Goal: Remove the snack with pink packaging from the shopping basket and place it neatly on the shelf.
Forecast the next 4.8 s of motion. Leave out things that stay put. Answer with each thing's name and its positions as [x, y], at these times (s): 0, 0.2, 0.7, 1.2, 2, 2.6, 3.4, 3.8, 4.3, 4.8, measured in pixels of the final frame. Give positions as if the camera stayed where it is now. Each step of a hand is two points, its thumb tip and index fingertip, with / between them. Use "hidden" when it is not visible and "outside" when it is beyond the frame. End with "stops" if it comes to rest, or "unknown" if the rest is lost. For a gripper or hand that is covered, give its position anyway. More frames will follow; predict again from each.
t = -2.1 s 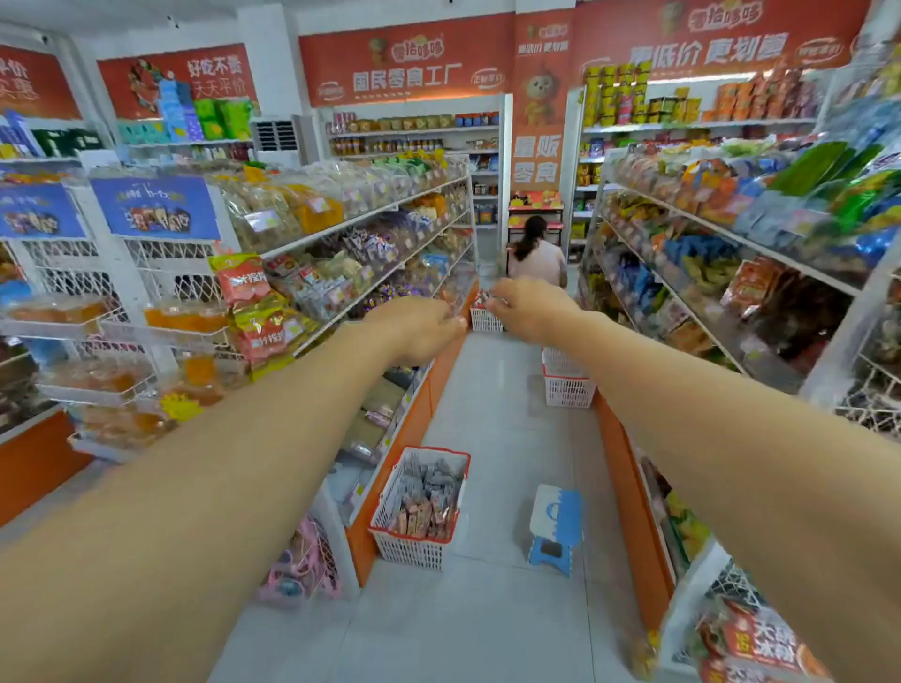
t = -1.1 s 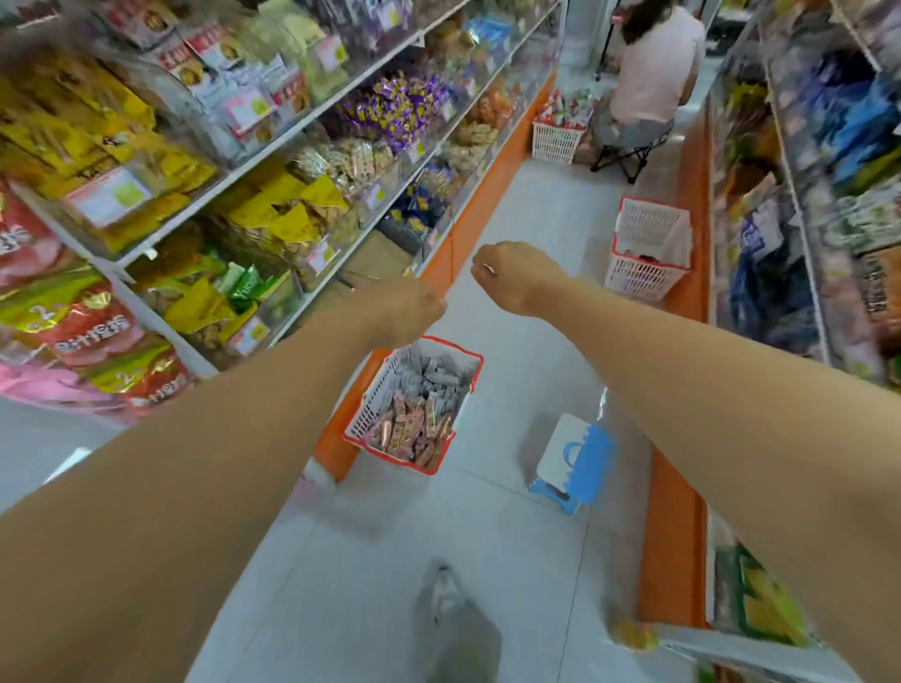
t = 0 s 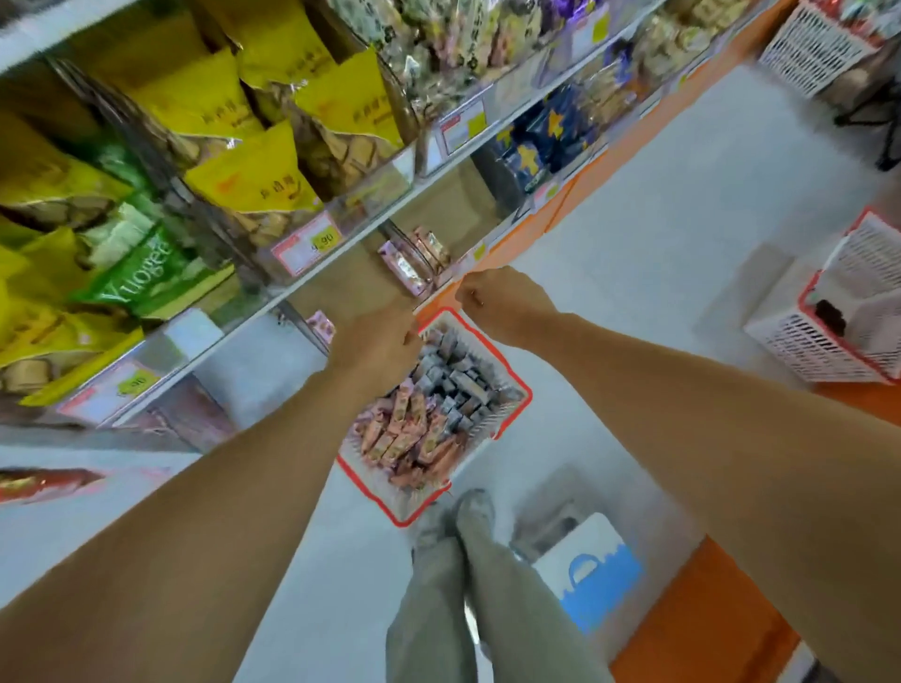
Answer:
pink snack bar: hidden hidden hidden hidden [425, 406] [418, 425] [450, 359] [469, 260] [451, 212] [446, 235]
left hand: [410, 325]/[404, 340] [411, 321]/[410, 332] [433, 310]/[430, 310] [466, 370]/[460, 371] [473, 418]/[464, 423] [459, 451]/[437, 461] [455, 398]/[432, 397] [466, 314]/[433, 299] [463, 281]/[434, 258] [464, 279]/[435, 257]
right hand: [472, 285]/[466, 298] [462, 278]/[461, 297] [461, 263]/[460, 274] [469, 313]/[483, 319] [458, 377]/[444, 375] [434, 421]/[411, 418] [461, 364]/[433, 363] [482, 272]/[449, 247] [454, 227]/[435, 202] [455, 237]/[440, 237]

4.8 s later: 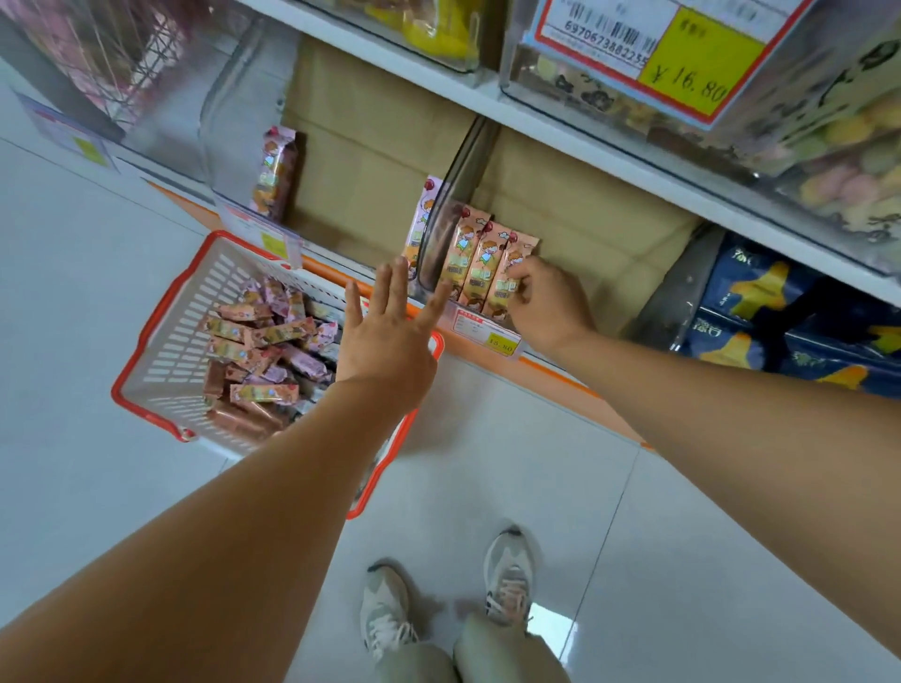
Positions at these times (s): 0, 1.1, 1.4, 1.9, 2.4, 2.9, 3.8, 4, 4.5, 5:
pink snack bar: [263, 393] [263, 393] [252, 391] [249, 385] [255, 340] [470, 276] [543, 289] [532, 283] stops
left hand: [433, 333]/[447, 264] [159, 462]/[158, 423] [183, 452]/[171, 413] [181, 437]/[172, 406] [221, 356]/[225, 382] [389, 340]/[403, 300] [443, 362]/[470, 284] [443, 362]/[470, 287] [439, 361]/[468, 286] [377, 369]/[378, 325]
right hand: [516, 294]/[509, 270] [248, 398]/[273, 386] [255, 403]/[261, 400] [266, 389]/[256, 404] [272, 338]/[250, 336] [474, 270]/[494, 242] [542, 303]/[568, 263] [539, 308]/[552, 281] [534, 301]/[523, 278] [413, 327]/[386, 307]

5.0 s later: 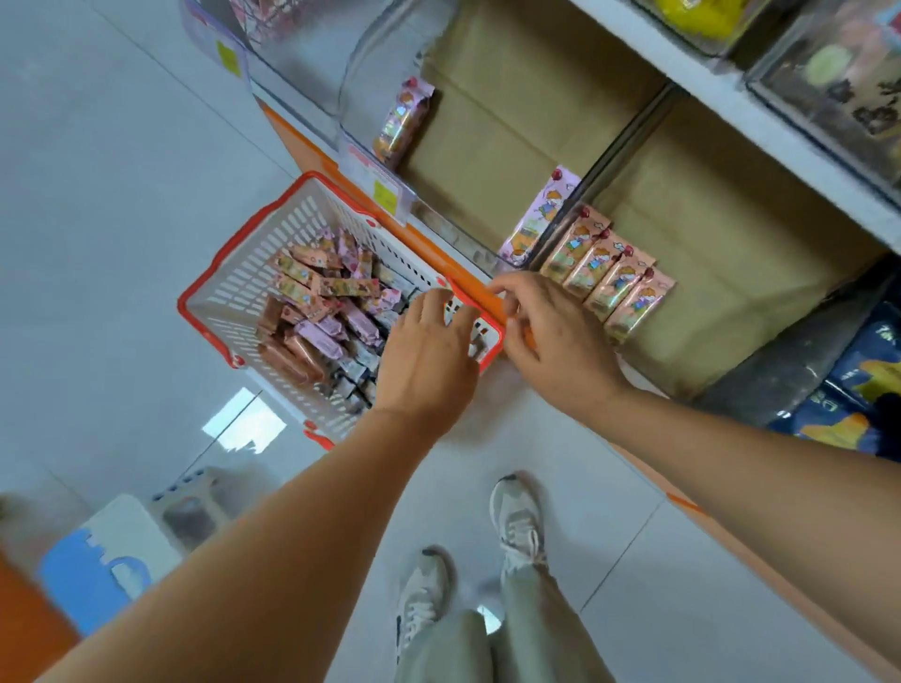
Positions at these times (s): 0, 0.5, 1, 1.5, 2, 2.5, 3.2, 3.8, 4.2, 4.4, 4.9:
pink snack bar: [345, 286] [345, 286] [345, 286] [335, 291] [319, 260] [486, 207] [672, 310] [664, 317] stops
left hand: [460, 348]/[469, 305] [299, 398]/[297, 359] [250, 359]/[242, 330] [255, 347]/[226, 318] [256, 301]/[258, 267] [406, 273]/[430, 214] [505, 330]/[556, 267] [507, 323]/[559, 264] [475, 313]/[537, 258] [436, 300]/[503, 253] [410, 289]/[468, 237]
right hand: [515, 316]/[491, 288] [383, 341]/[382, 335] [327, 303]/[334, 298] [335, 278]/[341, 281] [324, 267]/[304, 241] [490, 230]/[498, 183] [638, 324]/[686, 284] [648, 338]/[691, 284] [587, 327]/[592, 311] [567, 339]/[589, 312] [508, 341]/[570, 292]

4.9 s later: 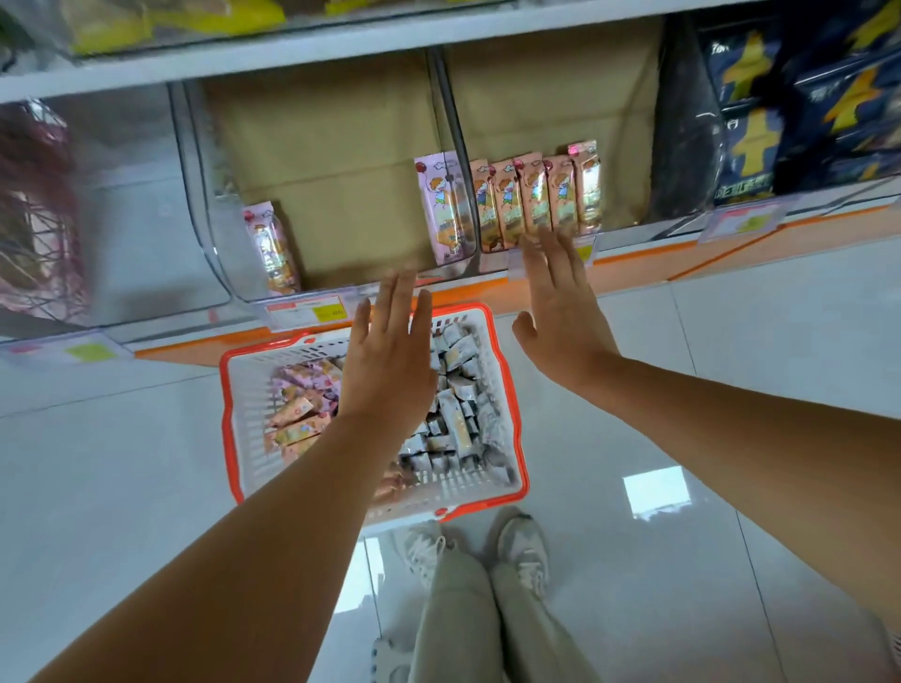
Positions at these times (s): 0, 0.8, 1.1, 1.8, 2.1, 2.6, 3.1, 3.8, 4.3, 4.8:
pink snack bar: [318, 446] [318, 446] [311, 449] [387, 407] [567, 334] [667, 196] [639, 163] [611, 183] [634, 174] [634, 174]
left hand: [425, 349]/[422, 272] [275, 461]/[250, 415] [257, 471]/[235, 423] [315, 435]/[306, 366] [470, 368]/[487, 285] [530, 314]/[535, 233] [530, 311]/[542, 219] [534, 315]/[539, 226] [530, 329]/[504, 250] [362, 529]/[330, 487]
right hand: [523, 306]/[525, 231] [340, 415]/[338, 393] [324, 451]/[332, 417] [402, 412]/[408, 390] [574, 346]/[597, 302] [694, 194]/[693, 127] [679, 161]/[635, 111] [604, 200]/[626, 121] [581, 199]/[555, 163] [388, 417]/[369, 410]

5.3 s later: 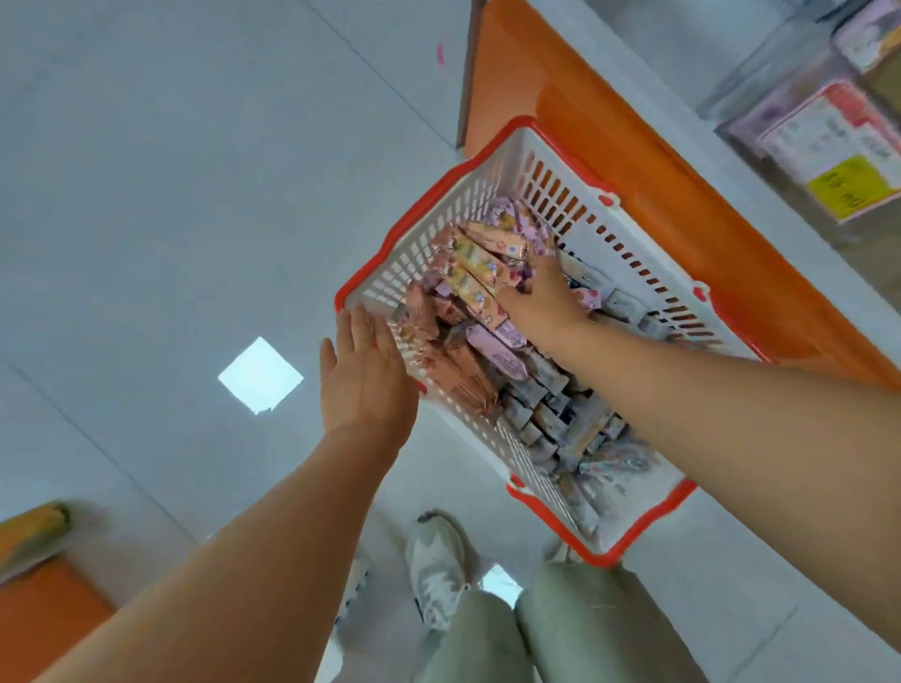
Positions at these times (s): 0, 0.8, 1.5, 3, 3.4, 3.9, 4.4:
pink snack bar: [480, 262] [504, 255] outside outside outside outside outside
left hand: [405, 357]/[371, 297] [427, 336]/[397, 274] outside outside outside [727, 512]/[716, 428] [440, 420]/[430, 352]
right hand: [496, 283]/[532, 248] [518, 261]/[524, 230] outside outside outside outside [578, 353]/[582, 359]

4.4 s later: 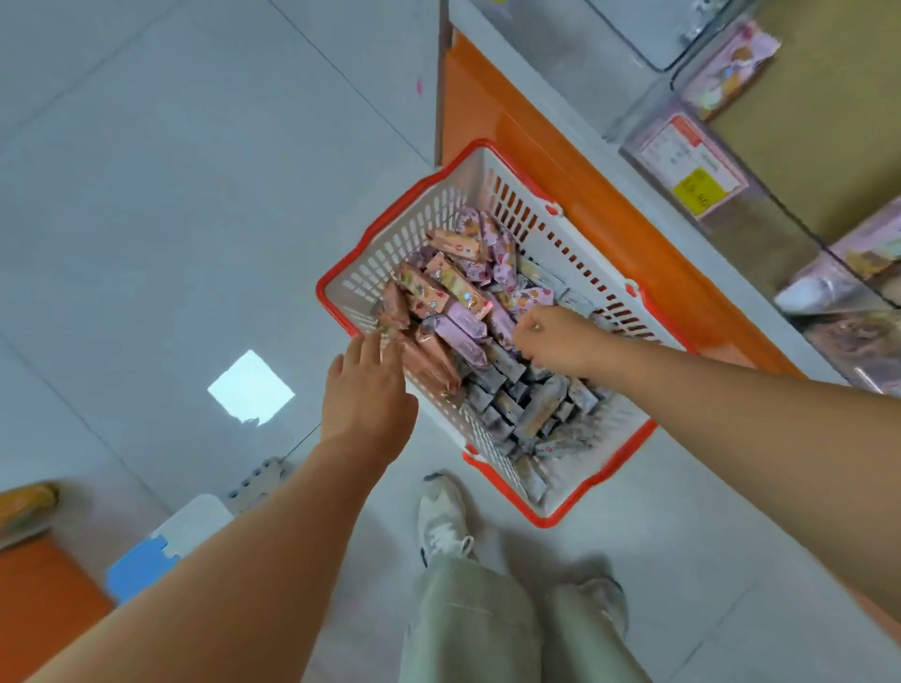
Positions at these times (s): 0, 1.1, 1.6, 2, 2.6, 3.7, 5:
pink snack bar: [459, 284] [476, 258] outside outside outside outside outside
left hand: [398, 381]/[393, 326] [394, 335]/[373, 292] [640, 297]/[706, 183] [893, 383]/outside [873, 390]/outside [746, 420]/[788, 328] [424, 438]/[421, 384]
right hand: [518, 330]/[525, 339] [476, 271]/[495, 257] outside outside outside outside [446, 373]/[442, 378]

